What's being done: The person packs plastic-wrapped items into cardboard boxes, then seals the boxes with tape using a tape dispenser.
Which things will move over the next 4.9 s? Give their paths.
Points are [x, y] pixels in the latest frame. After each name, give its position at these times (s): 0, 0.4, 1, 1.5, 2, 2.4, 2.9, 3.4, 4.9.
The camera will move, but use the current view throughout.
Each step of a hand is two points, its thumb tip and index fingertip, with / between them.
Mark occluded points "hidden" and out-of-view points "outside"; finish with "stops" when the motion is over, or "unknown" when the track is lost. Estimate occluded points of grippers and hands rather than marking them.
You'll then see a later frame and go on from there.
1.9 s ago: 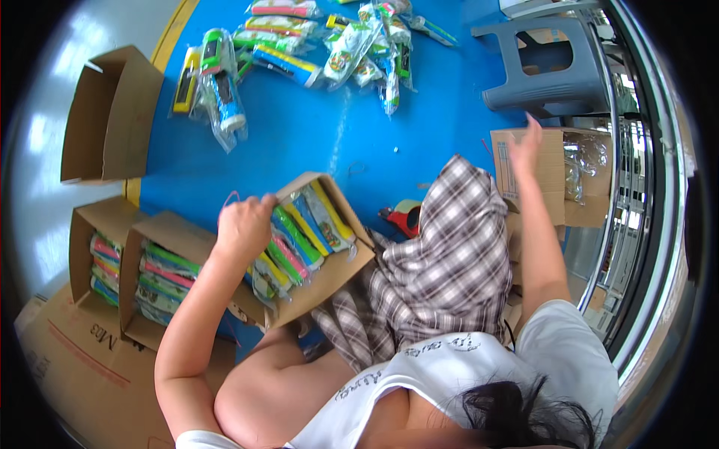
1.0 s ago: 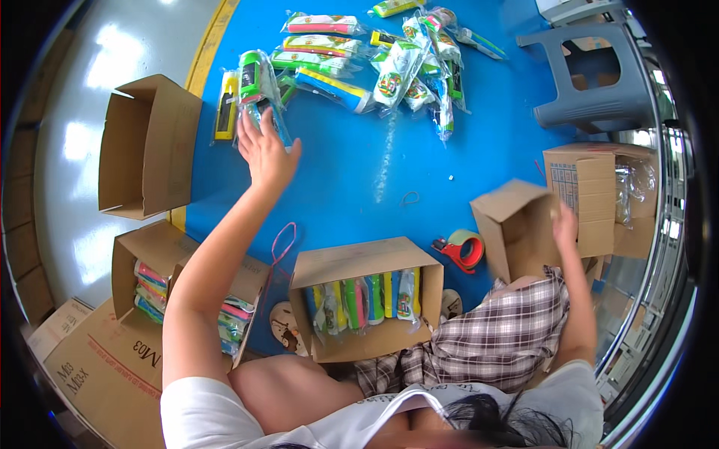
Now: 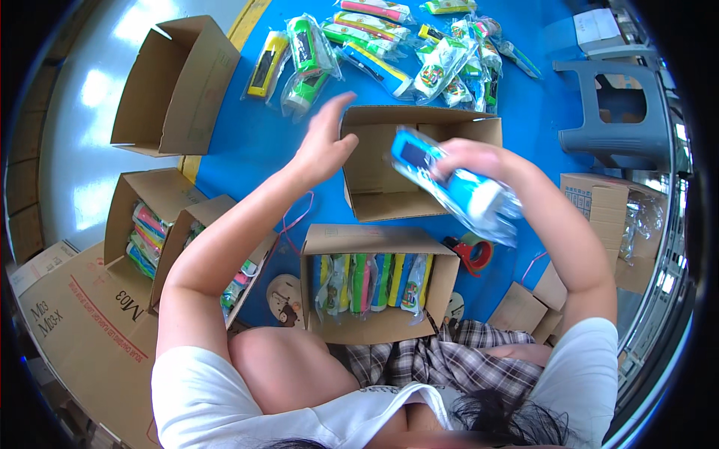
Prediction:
open cardboard box: [418, 163] [419, 174] [416, 187] [411, 184] [411, 184] [411, 184] [411, 184] [398, 178] [382, 197]
wrapped blue flashlight: [452, 183] [371, 190] [360, 208] [336, 177] stops
wrapped green flashlight: [307, 47] [307, 47] [307, 47] [308, 42] [368, 93] [422, 199] [385, 185] [367, 181] [352, 215]
wrapped yellow flashlight: [266, 65] [266, 65] [266, 65] [266, 65] [266, 65] [279, 56] [307, 73] [325, 82] [294, 153]
wrapped green flashlight: [303, 90] [303, 90] [303, 90] [303, 90] [303, 90] [303, 90] [303, 90] [313, 110] [322, 148]
left hand: [344, 128]/[342, 91] [343, 157]/[359, 125] [345, 163]/[356, 126] [330, 65]/[309, 49] [341, 85]/[371, 74] [288, 79]/[274, 55] [316, 97]/[288, 82] [329, 100]/[311, 71] [320, 133]/[335, 135]
right hand: [436, 179]/[430, 176] [372, 162]/[367, 169] [345, 189]/[364, 170] [380, 165]/[377, 159] [419, 112]/[411, 59] [429, 185]/[435, 193] [375, 184]/[388, 175] [361, 197]/[369, 188] [359, 204]/[347, 197]

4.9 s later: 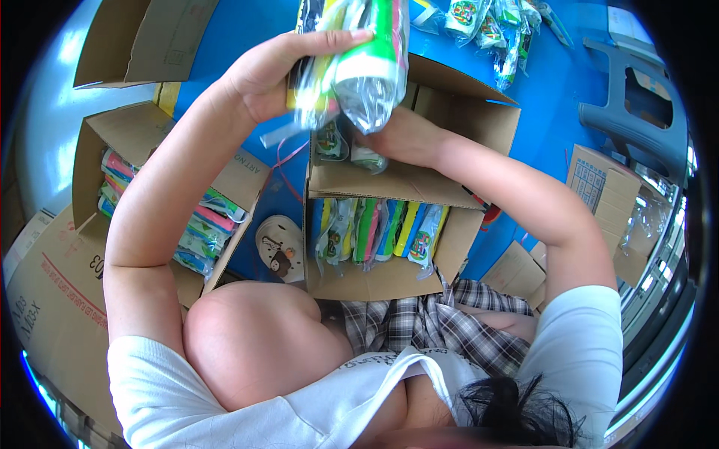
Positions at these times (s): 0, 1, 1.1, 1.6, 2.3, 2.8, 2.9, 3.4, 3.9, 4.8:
open cardboard box: [413, 132] [429, 126] [429, 126] [429, 126] [429, 126] [429, 126] [429, 126] [408, 114] [407, 126] [417, 129]
wrapped green flashlight: [366, 148] hidden hidden [370, 96] stops
wrapped yellow flashlight: [312, 62] [405, 25] [429, 41] outside [363, 9] [590, 193] [569, 210] [430, 102] [433, 94] [425, 83]
wrapped green flashlight: [373, 51] [467, 48] [473, 65] [444, 156] [383, 103] [394, 95] stops
wrapped green flashlight: [465, 13] [465, 13] [465, 13] [465, 13] [465, 13] [465, 13] [465, 13] [465, 13] [465, 13] [523, 14]
left hand: [359, 37]/[372, 47] [410, 73]/[400, 54] [436, 95]/[421, 62] [372, 31]/[344, 10] [376, 46]/[348, 28] [477, 174]/[471, 139] [456, 179]/[444, 180] [374, 157]/[387, 139] [413, 159]/[426, 144] [403, 158]/[417, 143]
right hand: [374, 137]/[360, 127] [367, 77]/[355, 87] [457, 62]/[411, 69] [428, 132]/[426, 153] [375, 112]/[389, 117] [484, 142]/[457, 116] [472, 156]/[455, 149] [399, 106]/[417, 98] [466, 28]/[468, 39] [520, 22]/[512, 6]

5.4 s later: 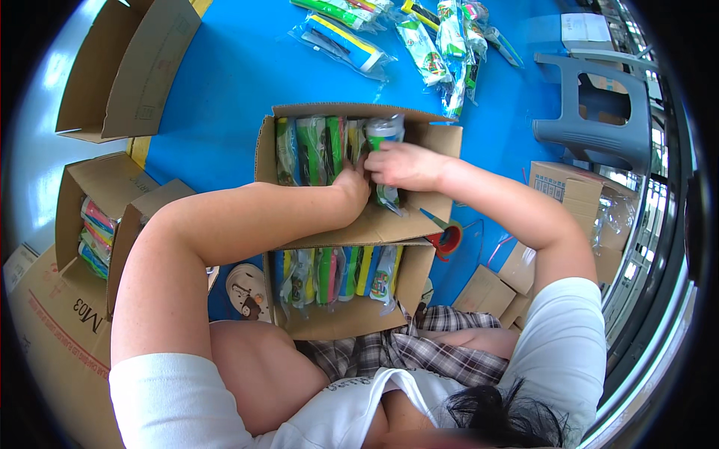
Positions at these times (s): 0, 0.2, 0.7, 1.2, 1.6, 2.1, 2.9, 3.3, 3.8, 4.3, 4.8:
open cardboard box: [362, 174] [362, 174] [363, 172] [367, 174] [357, 170] [352, 142] [349, 138] [346, 138] [339, 138] [343, 140] [345, 140]
wrapped yellow flashlight: [355, 144] [320, 134] stops
wrapped green flashlight: [385, 161] [384, 157] [386, 144] [387, 140] [379, 141] [371, 126] [369, 120] stops
wrapped green and blue flashlight: [424, 51] [424, 51] [420, 51] [481, 79] [419, 179] [396, 168] [390, 161] [377, 163] [373, 167] [370, 156] [375, 154]
left hand: [350, 202]/[360, 186] [350, 206]/[355, 191] [373, 190]/[391, 177] [376, 190]/[388, 174] [371, 192]/[390, 179] [357, 181]/[366, 171] [340, 174]/[359, 175] [338, 182]/[354, 180] [353, 177]/[368, 178] [348, 172]/[345, 176] [346, 169]/[348, 170]
right hand: [387, 177]/[383, 177] [387, 177]/[381, 175] [419, 60]/[435, 53] [465, 105]/[464, 86] [405, 190]/[423, 178] [389, 161]/[409, 146] [387, 147]/[409, 129] [386, 171]/[385, 141] [412, 197]/[384, 171] [388, 194]/[360, 173] [383, 195]/[367, 175]

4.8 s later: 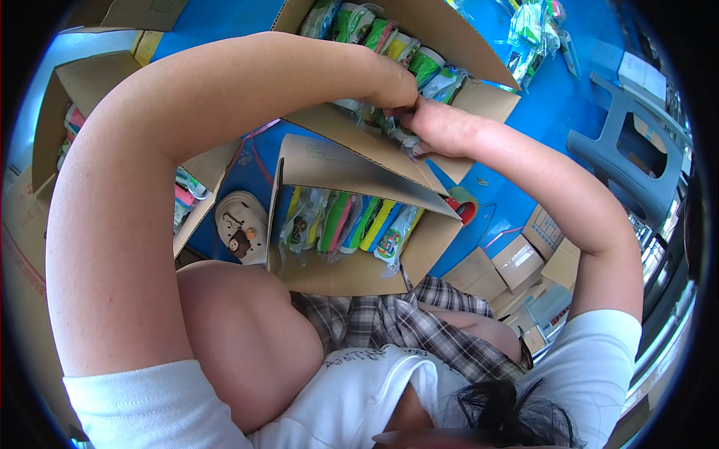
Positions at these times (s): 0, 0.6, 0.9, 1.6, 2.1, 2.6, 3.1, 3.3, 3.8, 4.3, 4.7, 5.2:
open cardboard box: [393, 79] [382, 82] [376, 80] [396, 99] [396, 103] [401, 105] [396, 114] [393, 111] [404, 116] [399, 108] stops
wrapped green flashlight: [424, 67] [430, 84] stops
wrapped green and blue flashlight: [434, 103] [439, 102] [431, 98] [457, 102] stops
wrapped blue and yellow flashlight: outside outside outside outside outside outside outside outside outside outside [409, 164] [320, 102]
left hand: [384, 110]/[385, 111] outside outside [326, 39]/[331, 8] [322, 48]/[333, 15] [328, 36]/[331, 10] [323, 54]/[328, 18] [315, 53]/[322, 17] [311, 67]/[304, 28] [311, 72]/[322, 27] [318, 75]/[328, 26] [311, 82]/[322, 30]
right hand: [416, 150]/[404, 123] [412, 130]/[405, 120] [418, 138]/[416, 123] [350, 133]/[363, 133] [360, 142]/[375, 133] [357, 117]/[375, 130] [338, 129]/[356, 132] [345, 126]/[360, 131] [388, 95]/[401, 111] outside [445, 148]/[425, 128] [331, 90]/[314, 74]

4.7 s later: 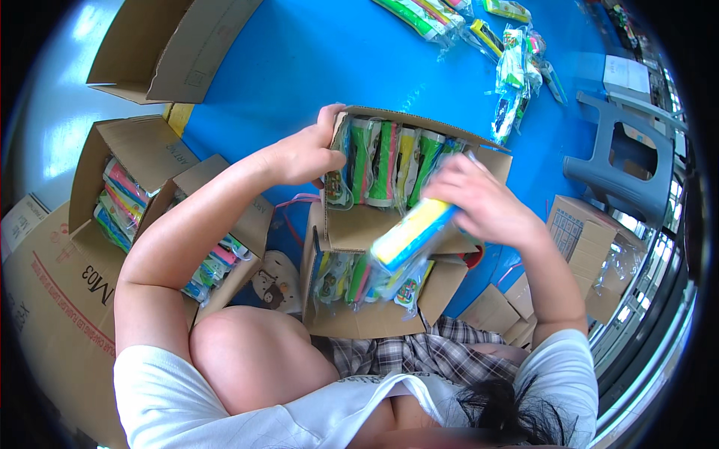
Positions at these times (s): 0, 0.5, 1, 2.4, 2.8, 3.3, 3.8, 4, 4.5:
open cardboard box: [409, 180] [409, 181] [406, 179] [393, 181] [401, 178] [413, 178] stops
wrapped blue and yellow flashlight: [416, 230] [342, 179] [382, 178] [347, 167] [357, 148] [354, 144] [355, 157] stops
wrapped yellow and green flashlight: [413, 18] [413, 18] [413, 18] [400, 17] [459, 119] [387, 166] [378, 173] [376, 171] [372, 168]
left hand: [339, 160]/[342, 110] [334, 165]/[337, 114] [339, 158]/[339, 110] [356, 153]/[355, 99] [367, 237]/[341, 200] [358, 225]/[342, 202] [340, 178]/[320, 118] [342, 182]/[322, 123] [344, 183]/[327, 122]
right hand: [444, 212]/[427, 197] [349, 165]/[333, 152] [405, 203]/[388, 176] [405, 36]/[421, 20] [490, 150]/[454, 121] [389, 177]/[405, 153] [364, 191]/[376, 162] [359, 195]/[364, 153] [360, 193]/[363, 153]

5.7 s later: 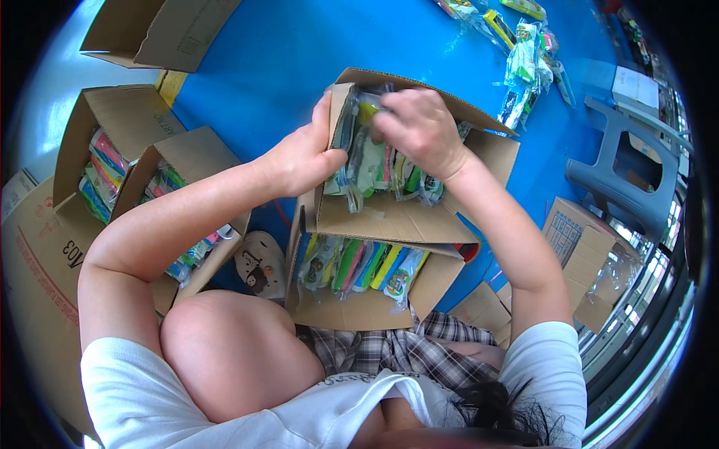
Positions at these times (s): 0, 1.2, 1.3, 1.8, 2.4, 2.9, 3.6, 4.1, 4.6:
wrapped yellow and green flashlight: [368, 146] [369, 118] [366, 125] [360, 121] [365, 121] [363, 121] [365, 127] stops
wrapped blue flashlight: [512, 108] [512, 108] [512, 108] [518, 116] [411, 171] [414, 195] [396, 133] [396, 144] [392, 143]
wrapped green and white flashlight: [522, 56] [522, 56] [522, 56] [522, 56] [522, 56] [522, 56] [522, 56] [513, 52] [541, 92]
left hand: [340, 153]/[323, 92] [381, 186]/[413, 154] [366, 200]/[382, 184] [342, 184]/[346, 178] [347, 184]/[350, 175] [345, 183]/[345, 176] [376, 212]/[396, 202] [369, 204]/[391, 195] [367, 204]/[391, 194]
right hand: [385, 131]/[388, 121] [438, 125]/[447, 102] [533, 102]/[539, 99] [506, 126]/[507, 126] [406, 193]/[427, 178] [438, 182]/[439, 164] [390, 151]/[381, 142] [493, 62]/[510, 66] [530, 129]/[536, 111]

